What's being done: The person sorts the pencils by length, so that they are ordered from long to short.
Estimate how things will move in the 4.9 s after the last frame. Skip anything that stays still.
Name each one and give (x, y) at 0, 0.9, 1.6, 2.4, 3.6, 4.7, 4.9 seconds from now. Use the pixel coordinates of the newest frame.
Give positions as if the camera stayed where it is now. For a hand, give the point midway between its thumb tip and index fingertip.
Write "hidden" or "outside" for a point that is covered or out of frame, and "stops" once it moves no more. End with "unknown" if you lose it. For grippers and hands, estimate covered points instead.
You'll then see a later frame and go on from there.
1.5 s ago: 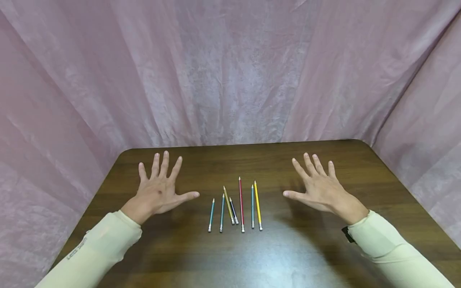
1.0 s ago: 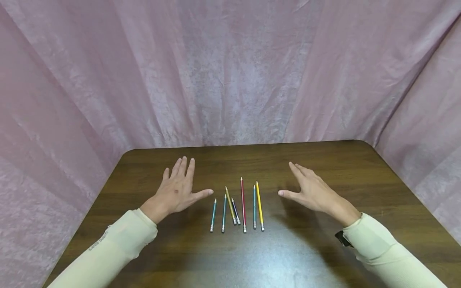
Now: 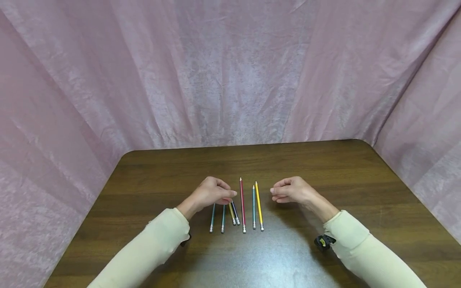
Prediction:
red pencil: (243, 206) (243, 206) (243, 206) (231, 194) (208, 175) (203, 169) (203, 171)
bright yellow pencil: (259, 206) (260, 206) (261, 207) (264, 194) (247, 172) (225, 167) (226, 167)
left hand: (232, 193) (242, 200) (242, 201) (230, 189) (207, 169) (202, 164) (202, 167)
right hand: (269, 190) (256, 197) (257, 199) (262, 187) (244, 166) (223, 163) (224, 162)

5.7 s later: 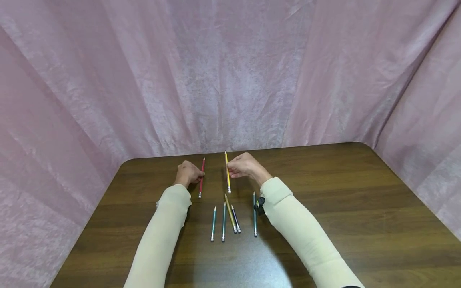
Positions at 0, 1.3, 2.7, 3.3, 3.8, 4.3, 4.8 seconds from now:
bright yellow pencil: (228, 172) (216, 175) (213, 180) stops
right hand: (225, 168) (213, 171) (211, 176) stops

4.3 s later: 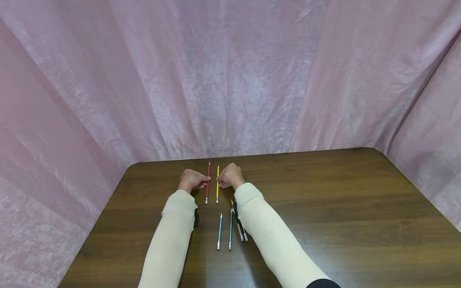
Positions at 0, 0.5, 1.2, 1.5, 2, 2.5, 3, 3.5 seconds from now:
left hand: (207, 179) (207, 178) (206, 177) (205, 177) (208, 173) (215, 177) (228, 187) (254, 204)
right hand: (216, 179) (215, 178) (217, 178) (221, 172) (230, 167) (245, 169) (258, 175) (276, 180)

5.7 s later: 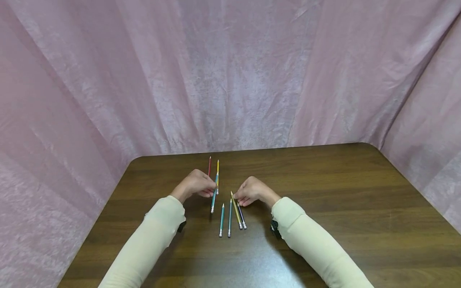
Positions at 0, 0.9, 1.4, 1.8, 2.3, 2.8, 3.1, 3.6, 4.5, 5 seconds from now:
long teal pencil: (215, 194) (217, 192) (220, 189) (225, 184) (229, 178) stops
dull yellow pencil: (236, 210) (237, 210) (243, 200) (254, 188) (253, 180) (251, 175) (251, 177) (252, 178) (245, 176) (242, 174)
left hand: (213, 188) (216, 188) (219, 185) (223, 180) (228, 175) (230, 174) (228, 173) stops
right hand: (233, 199) (233, 202) (240, 192) (249, 183) (249, 175) (248, 171) (247, 173) (248, 174) (242, 171) (238, 170)

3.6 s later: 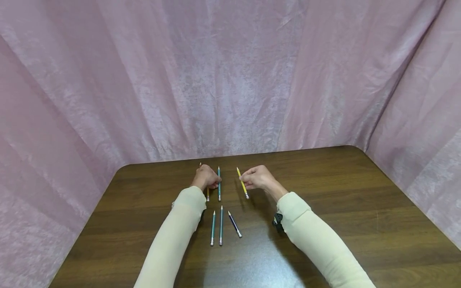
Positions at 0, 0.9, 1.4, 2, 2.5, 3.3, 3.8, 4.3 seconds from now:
dull yellow pencil: (243, 183) (236, 181) (232, 179) (231, 183) stops
right hand: (239, 179) (233, 176) (229, 175) (228, 179) stops

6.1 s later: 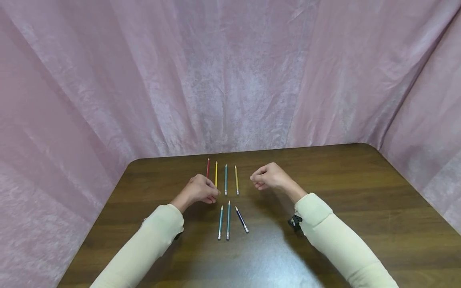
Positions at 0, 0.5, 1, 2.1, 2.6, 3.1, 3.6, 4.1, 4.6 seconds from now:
medium teal pencil: (228, 220) (228, 220) (231, 221) (206, 208) (202, 206) (206, 205) (221, 199) (231, 194) (239, 188)
short teal pencil: (220, 222) (220, 222) (220, 222) (220, 222) (220, 222) (227, 219) (243, 207) (256, 197) (261, 189)
left hand: (216, 194) (224, 211) (231, 214) (207, 201) (202, 201) (206, 199) (219, 194) (230, 188) (238, 183)
right hand: (250, 179) (250, 187) (256, 190) (223, 210) (218, 218) (224, 215) (240, 204) (252, 193) (258, 186)

